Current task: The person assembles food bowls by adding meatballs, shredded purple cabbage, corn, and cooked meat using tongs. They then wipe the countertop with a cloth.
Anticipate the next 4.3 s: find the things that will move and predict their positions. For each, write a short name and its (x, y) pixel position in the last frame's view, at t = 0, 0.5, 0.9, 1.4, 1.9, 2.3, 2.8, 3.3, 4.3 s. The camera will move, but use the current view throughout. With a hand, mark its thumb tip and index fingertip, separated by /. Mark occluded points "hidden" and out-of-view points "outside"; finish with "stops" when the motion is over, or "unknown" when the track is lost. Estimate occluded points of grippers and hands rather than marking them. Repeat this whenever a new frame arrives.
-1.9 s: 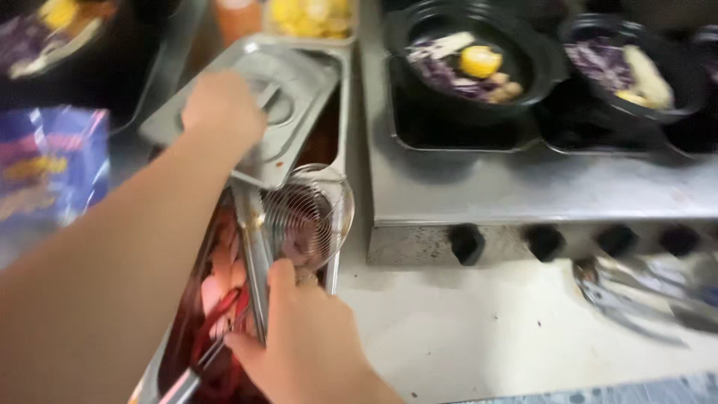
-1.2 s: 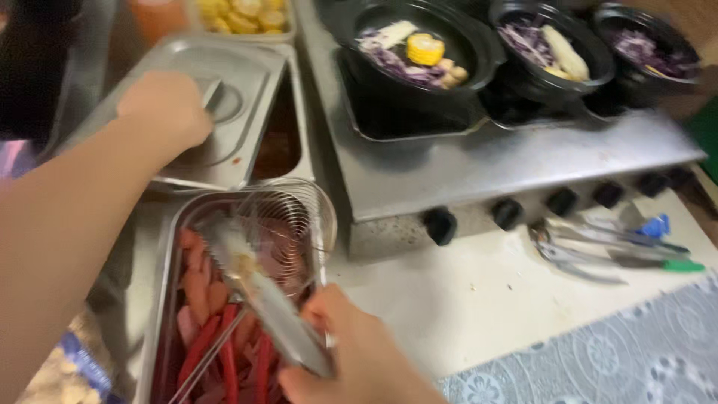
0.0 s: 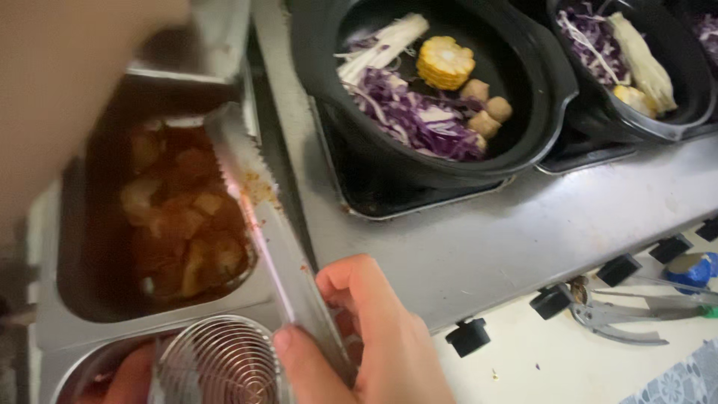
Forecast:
steel pan lid: (202, 39) (221, 5) outside stops
steel serving tongs: (280, 252) (287, 233) (310, 201) (268, 187) (308, 167) (294, 186) (269, 174) (343, 189) (553, 80)
crumpled kimchi piece: hidden hidden hidden hidden hidden hidden hidden (165, 126) (385, 44)
left hand: (253, 90)/(234, 87) (201, 17)/(177, 14) (97, 382)/(90, 391) outside outside outside outside outside (306, 370)/(285, 361)
right hand: (292, 339)/(318, 303) (276, 248)/(298, 216) (292, 217)/(300, 165) (265, 205)/(279, 176) (292, 190)/(274, 157) (311, 210)/(276, 167) (287, 198)/(269, 166) (327, 197)/(316, 162) (533, 91)/(523, 50)

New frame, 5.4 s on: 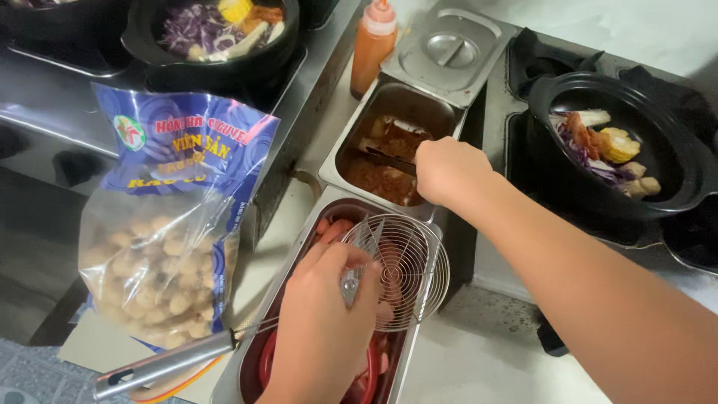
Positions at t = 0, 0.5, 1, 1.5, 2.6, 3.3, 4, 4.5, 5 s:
steel serving tongs: (404, 165) (485, 218) (454, 191) (432, 169) (674, 318) outside (496, 210) (427, 134) (483, 184)
broad flat kimchi piece: hidden hidden hidden (396, 146) (607, 121) outside outside hidden hidden
left hand: (375, 272)/(367, 270) (388, 286)/(379, 280) (374, 317)/(364, 308) (368, 299)/(360, 296) (566, 321)/(549, 307) outside (527, 283)/(513, 281) (425, 253)/(419, 255) (406, 229)/(402, 234)
right hand: (433, 179)/(428, 175) (475, 209)/(466, 191) (461, 214)/(454, 187) (441, 187)/(437, 167) (688, 308)/(650, 264) outside (520, 250)/(516, 230) (466, 164)/(467, 160) (461, 159)/(466, 166)

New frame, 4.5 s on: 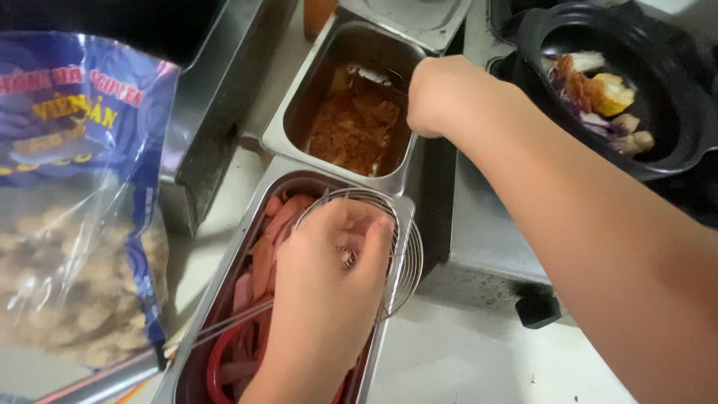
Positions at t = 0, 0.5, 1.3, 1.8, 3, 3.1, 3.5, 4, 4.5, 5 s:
steel serving tongs: (393, 81) (455, 139) (423, 178) (420, 137) (437, 140) (437, 147) (431, 154) (412, 92) (393, 86) (432, 132)
left hand: (386, 225)/(381, 226) (364, 197)/(360, 202) (435, 266)/(427, 254) (429, 256)/(417, 248) (437, 261)/(424, 247) (439, 263)/(425, 250) (433, 270)/(419, 256) (417, 255)/(407, 255) (342, 217)/(341, 218) (356, 235)/(359, 239)
right hand: (436, 116)/(438, 111) (431, 110)/(437, 118) (427, 193)/(420, 172) (443, 161)/(436, 135) (463, 165)/(449, 145) (461, 163)/(448, 145) (452, 178)/(449, 150) (463, 114)/(464, 123) (428, 107)/(430, 93) (432, 139)/(425, 128)

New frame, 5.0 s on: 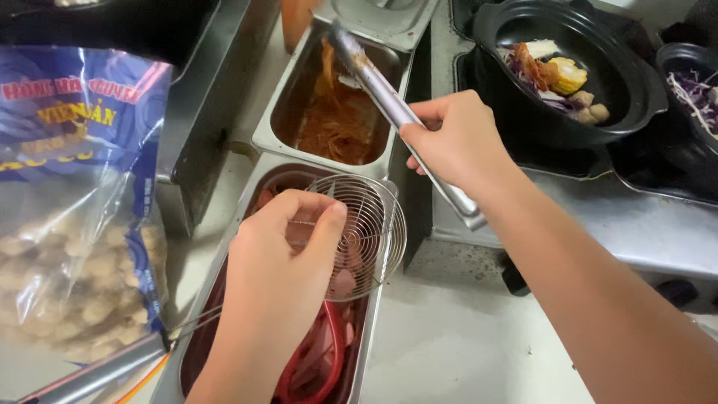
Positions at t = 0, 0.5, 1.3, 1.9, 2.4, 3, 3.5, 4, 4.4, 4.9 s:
steel serving tongs: (406, 121) (401, 117) (411, 115) (471, 154) outside outside outside outside outside outside
long kimchi strip: (326, 67) (322, 96) (320, 99) (369, 44) outside (678, 121) outside outside outside outside
left hand: (339, 211)/(343, 218) (346, 226)/(344, 224) (344, 217)/(345, 217) (415, 220)/(409, 220) (688, 284)/(661, 275) (696, 283)/(671, 284) (706, 287)/(678, 285) outside outside outside/(703, 299)
right hand: (406, 127)/(400, 119) (418, 141)/(412, 124) (419, 125)/(410, 114) (479, 153)/(460, 152) outside outside outside outside outside outside

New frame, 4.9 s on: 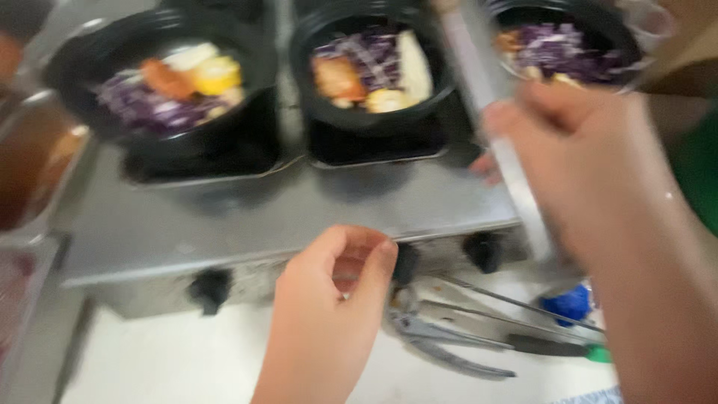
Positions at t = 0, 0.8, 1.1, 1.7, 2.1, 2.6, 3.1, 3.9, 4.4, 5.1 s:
steel serving tongs: (494, 118) (83, 170) (77, 164) (93, 193) (141, 195) (446, 152) (257, 167) (91, 153) (126, 144) (126, 147)
small kimchi scrap: hidden hidden hidden outside outside (274, 65) hidden hidden hidden hidden
left hand: (390, 246)/(388, 251) outside/(9, 255) outside/(5, 265) outside/(15, 255) (67, 241)/(92, 243) (241, 245)/(255, 248) (202, 250)/(218, 250) outside/(20, 241) outside/(22, 234) outside/(19, 240)
right hand: (496, 120)/(495, 109) (82, 182)/(118, 193) (105, 179)/(124, 176) (67, 185)/(86, 190) (134, 186)/(150, 196) (442, 171)/(453, 136) (254, 174)/(262, 137) (115, 162)/(119, 150) (136, 144)/(146, 141) (119, 158)/(137, 143)

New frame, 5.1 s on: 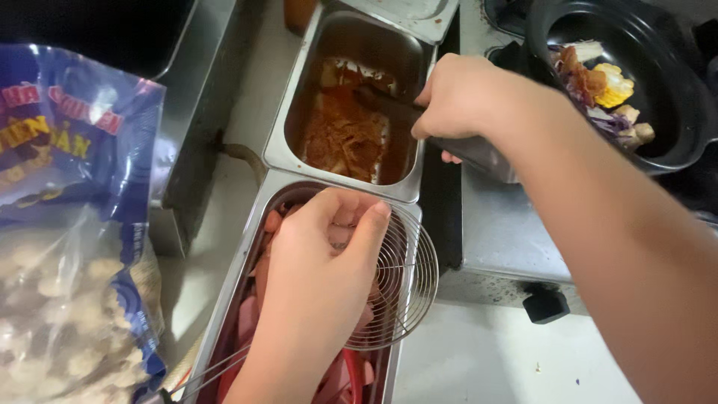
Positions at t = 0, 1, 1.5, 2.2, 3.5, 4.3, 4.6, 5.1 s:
steel serving tongs: (421, 121) (467, 130) (445, 173) (488, 216) outside (547, 231) (432, 168) (372, 123)
small kimchi scrap: hidden hidden (352, 69) (380, 22) outside hidden hidden hidden
left hand: (384, 208)/(378, 212) (368, 226)/(364, 231) (384, 227)/(378, 229) (449, 257)/(437, 251) outside (544, 308)/(535, 291) (455, 262)/(445, 255) (402, 247)/(396, 246)
right hand: (420, 134)/(423, 118) (458, 132)/(441, 103) (438, 173)/(427, 146) (518, 229)/(480, 183) outside (565, 280)/(557, 221) (439, 189)/(436, 170) (410, 157)/(393, 137)

